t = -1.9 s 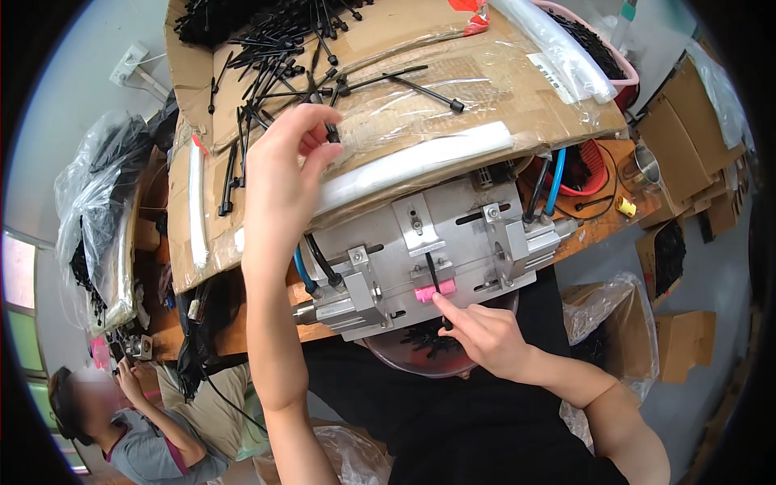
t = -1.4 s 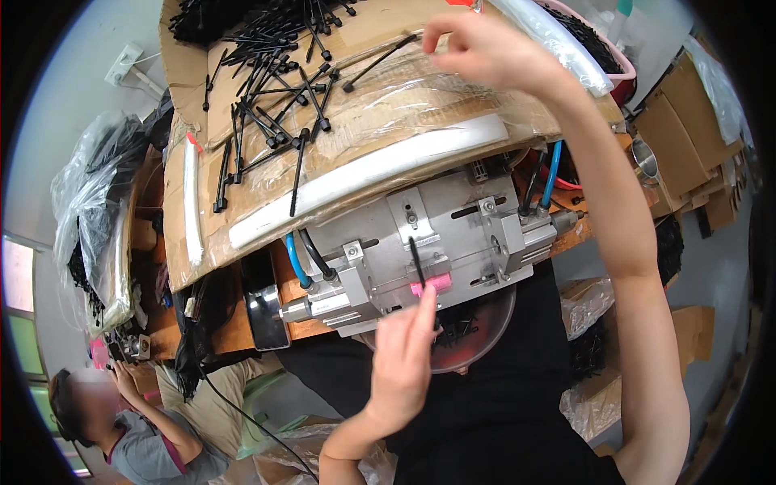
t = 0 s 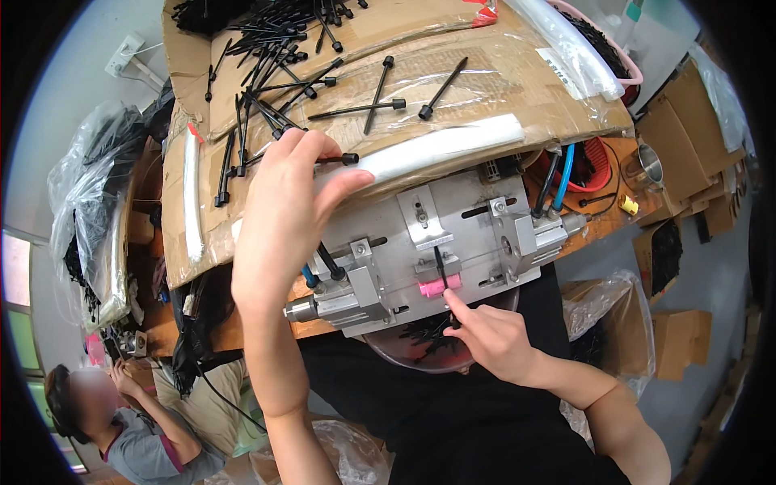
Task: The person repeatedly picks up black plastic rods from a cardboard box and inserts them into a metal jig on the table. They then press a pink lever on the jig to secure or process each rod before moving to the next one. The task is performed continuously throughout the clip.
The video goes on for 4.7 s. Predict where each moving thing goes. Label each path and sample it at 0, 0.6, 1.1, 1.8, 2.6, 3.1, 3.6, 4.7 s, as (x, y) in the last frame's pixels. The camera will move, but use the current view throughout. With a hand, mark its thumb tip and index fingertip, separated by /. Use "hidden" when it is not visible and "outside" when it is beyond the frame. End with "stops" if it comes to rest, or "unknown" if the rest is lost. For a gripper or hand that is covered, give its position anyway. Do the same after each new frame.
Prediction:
black plastic rod: (327, 160) (421, 266) (430, 263) hidden hidden hidden hidden hidden
black plastic rod: (444, 89) (423, 100) (509, 251) (441, 278) hidden hidden hidden hidden
black plastic rod: (358, 109) (358, 109) (358, 109) (384, 221) (447, 286) hidden hidden hidden
black plastic rod: (380, 95) (380, 95) (380, 95) (380, 95) (492, 295) (441, 267) hidden hidden
black plastic rod: hidden hidden hidden hidden hidden (327, 156) (435, 262) hidden
left hand: (350, 169)/(328, 155) (447, 333)/(432, 288) (455, 315)/(445, 257) (409, 291)/(411, 261) (347, 179)/(328, 149) (355, 233)/(355, 219) (454, 324)/(446, 280) (306, 121)/(302, 92)
right hand: (451, 331)/(450, 289) (440, 103)/(428, 95) (499, 288)/(501, 259) (458, 226)/(432, 181) (486, 312)/(489, 276) (446, 331)/(445, 287) (488, 309)/(497, 269) (397, 43)/(375, 41)

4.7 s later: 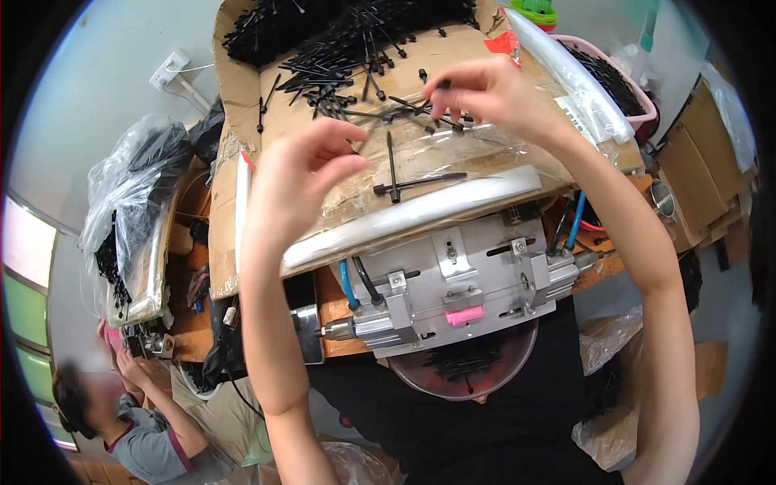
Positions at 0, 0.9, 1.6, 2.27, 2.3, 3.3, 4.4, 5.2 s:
black plastic rod: (361, 143) (462, 292) hidden hidden hidden hidden hidden hidden
black plastic rod: (439, 90) (571, 208) (467, 300) hidden hidden hidden hidden hidden
black plastic rod: (392, 166) (392, 166) (384, 178) (284, 132) (277, 125) (472, 314) hidden hidden
black plastic rod: (420, 182) (420, 182) (420, 182) (420, 182) (420, 182) (420, 182) (420, 182) (441, 171)
black plastic rod: hidden (432, 141) (432, 141) (432, 141) (432, 141) (394, 157) (461, 300) hidden
black plastic rod: hidden (443, 135) (443, 135) (507, 53) (517, 54) (483, 300) hidden hidden
black plastic rod: hidden (437, 97) (437, 97) (437, 97) (437, 97) (437, 97) (518, 78) (463, 296)
left hand: (362, 164)/(359, 138) (477, 352)/(471, 302) (377, 215)/(378, 202) (303, 205)/(302, 167) (292, 192)/(290, 148) (407, 187)/(399, 170) (468, 359)/(468, 323) (399, 179)/(402, 173)
right hand: (439, 98)/(421, 95) (551, 311)/(563, 277) (483, 337)/(472, 305) (500, 91)/(496, 80) (506, 89)/(502, 79) (483, 360)/(485, 319) (507, 59)/(494, 44) (469, 353)/(470, 314)

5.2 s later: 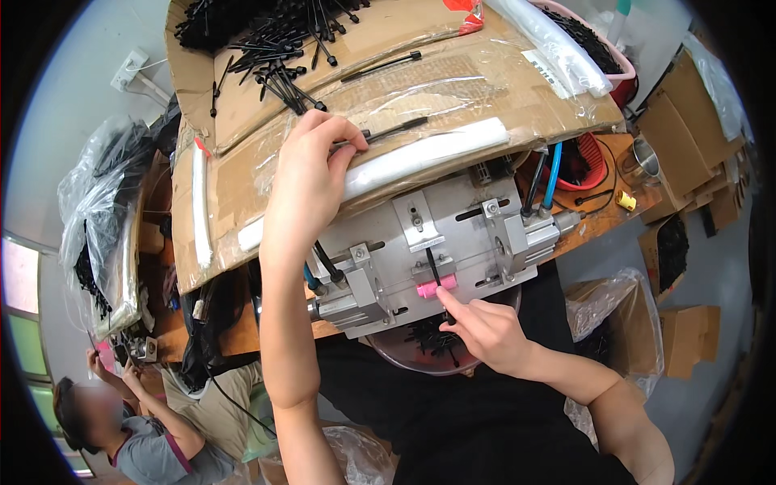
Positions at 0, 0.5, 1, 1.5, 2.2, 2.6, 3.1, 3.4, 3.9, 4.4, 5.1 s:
black plastic rod: (388, 131) (424, 265) hidden hidden hidden hidden hidden hidden hidden hidden hidden
black plastic rod: (327, 141) (327, 141) (327, 141) (368, 165) (438, 266) hidden hidden hidden hidden hidden hidden
black plastic rod: (381, 65) (384, 62) (492, 141) (435, 270) hidden hidden hidden hidden hidden hidden hidden
black plastic rod: hidden hidden hidden hidden hidden hidden hidden hidden (304, 179) (435, 264) hidden
black plastic rod: hidden hidden hidden hidden hidden hidden hidden hidden (399, 44) (475, 7) (433, 269)
left hand: (349, 148)/(353, 141) (445, 331)/(436, 283) (440, 296)/(431, 247) (380, 172)/(363, 160) (451, 328)/(444, 280) (261, 136)/(280, 100) (302, 138)/(306, 111) (318, 159)/(326, 127) (290, 250)/(290, 191) (453, 327)/(445, 283) (345, 166)/(348, 158)
right hand: (446, 328)/(441, 286) (424, 48)/(415, 35) (502, 231)/(505, 203) (449, 327)/(440, 291) (493, 310)/(496, 266) (397, 77)/(376, 56) (364, 80)/(358, 80) (421, 87)/(415, 83) (439, 75)/(442, 60) (481, 39)/(466, 27) (450, 330)/(441, 290)

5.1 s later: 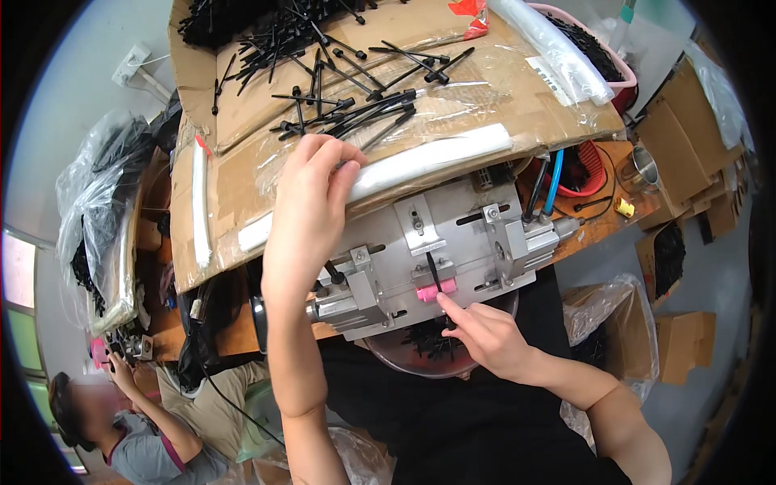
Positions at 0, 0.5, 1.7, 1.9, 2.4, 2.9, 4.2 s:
black plastic rod: (383, 133) (429, 272) hidden hidden hidden hidden hidden
black plastic rod: (450, 64) (440, 72) (442, 283) hidden hidden hidden hidden
black plastic rod: hidden hidden (302, 115) (403, 260) (431, 267) hidden hidden
black plastic rod: hidden hidden (460, 64) (519, 28) (549, 148) (432, 272) hidden
left hand: (349, 168)/(352, 159) (444, 339)/(437, 293) (306, 147)/(323, 81) (413, 333)/(408, 276) (452, 326)/(440, 281) (344, 141)/(350, 122) (440, 274)/(433, 208)
right hand: (448, 333)/(441, 293) (447, 76)/(442, 65) (468, 69)/(465, 62) (530, 69)/(521, 54) (530, 252)/(538, 216) (444, 332)/(435, 292) (479, 326)/(480, 281)

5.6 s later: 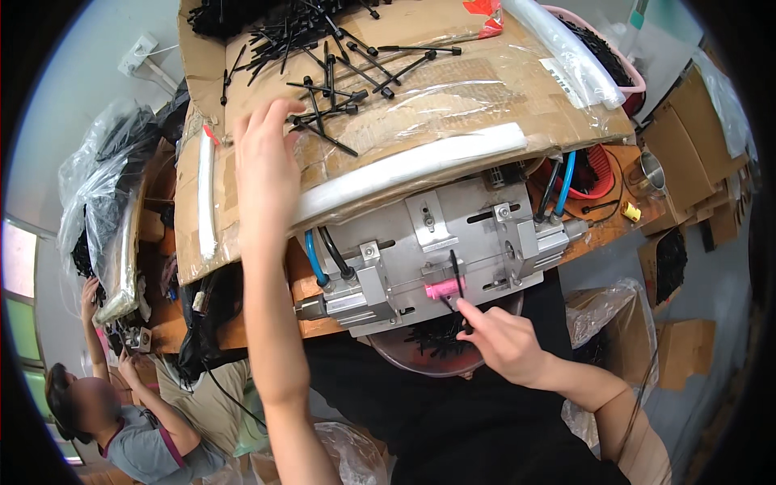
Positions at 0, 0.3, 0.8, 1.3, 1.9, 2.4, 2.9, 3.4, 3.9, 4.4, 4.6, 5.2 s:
black plastic rod: (418, 50) (418, 50) (437, 30) (473, 266) (447, 283) (447, 283) hidden hidden hidden hidden hidden hidden
black plastic rod: (325, 136) (292, 149) (440, 272) (454, 289) hidden hidden hidden hidden hidden hidden hidden hidden
black plastic rod: (404, 72) (404, 72) (404, 72) (404, 72) (404, 72) (482, 55) (553, 139) (442, 270) hidden hidden hidden hidden
black plastic rod: hidden hidden (336, 123) (336, 123) (367, 122) (329, 133) (438, 265) hidden hidden hidden hidden hidden
black plastic rod: hidden hidden hidden hidden hidden hidden hidden hidden hidden hidden (416, 56) (409, 80)
black plastic rod: hidden hidden hidden hidden hidden hidden (306, 126) (306, 126) (306, 128) (286, 120) (366, 182) (417, 235)
left hand: (288, 133)/(296, 105) (290, 160)/(291, 142) (459, 334)/(450, 288) (396, 197)/(387, 167) (383, 125)/(354, 116) (327, 205)/(326, 185) (452, 324)/(445, 281) (434, 350)/(417, 298) (296, 92)/(305, 70) (260, 88)/(273, 65) (280, 166)/(279, 154) (407, 322)/(374, 277)
right hand: (467, 333)/(463, 302) (457, 333)/(449, 295) (453, 48)/(447, 34) (480, 324)/(479, 290) (463, 184)/(452, 162) (501, 93)/(493, 81) (557, 222)/(563, 206) (453, 329)/(447, 290) (371, 63)/(349, 53) (437, 81)/(413, 80) (465, 93)/(430, 82) (416, 85)/(405, 77)

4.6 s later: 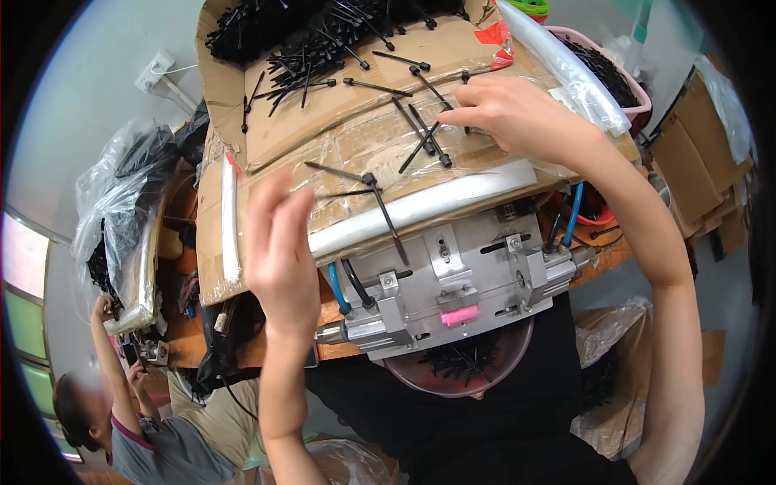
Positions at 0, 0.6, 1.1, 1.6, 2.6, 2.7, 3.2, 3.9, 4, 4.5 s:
black plastic rod: (339, 173) (339, 173) (339, 173) (339, 173) (339, 173) (332, 198) (344, 204) (453, 293) (463, 309) hidden
black plastic rod: (339, 194) (339, 194) (339, 194) (342, 210) (470, 314) (470, 314) hidden hidden hidden hidden
black plastic rod: hidden hidden (552, 146) (552, 146) (569, 195) (570, 232) (566, 234) (511, 333) (485, 304) (450, 303)
black plastic rod: (432, 90) (425, 114) (559, 90) (455, 301) hidden hidden hidden hidden hidden hidden
black plastic rod: (388, 221) (434, 267) (458, 291) hidden hidden hidden hidden hidden hidden hidden
left hand: (304, 201)/(304, 190) (423, 348)/(394, 307) (477, 345)/(466, 305) (305, 230)/(309, 220) (419, 292)/(405, 242) (360, 222)/(344, 185) (393, 245)/(375, 235) (463, 346)/(462, 299) (422, 284)/(429, 240) (337, 165)/(347, 150)
right hand: (478, 126)/(446, 116) (432, 118)/(422, 111) (566, 177)/(561, 152) (467, 353)/(460, 323) (584, 235)/(570, 202) (568, 284)/(563, 253) (549, 302)/(553, 284) (504, 345)/(506, 314) (486, 356)/(491, 315) (464, 319)/(451, 270)

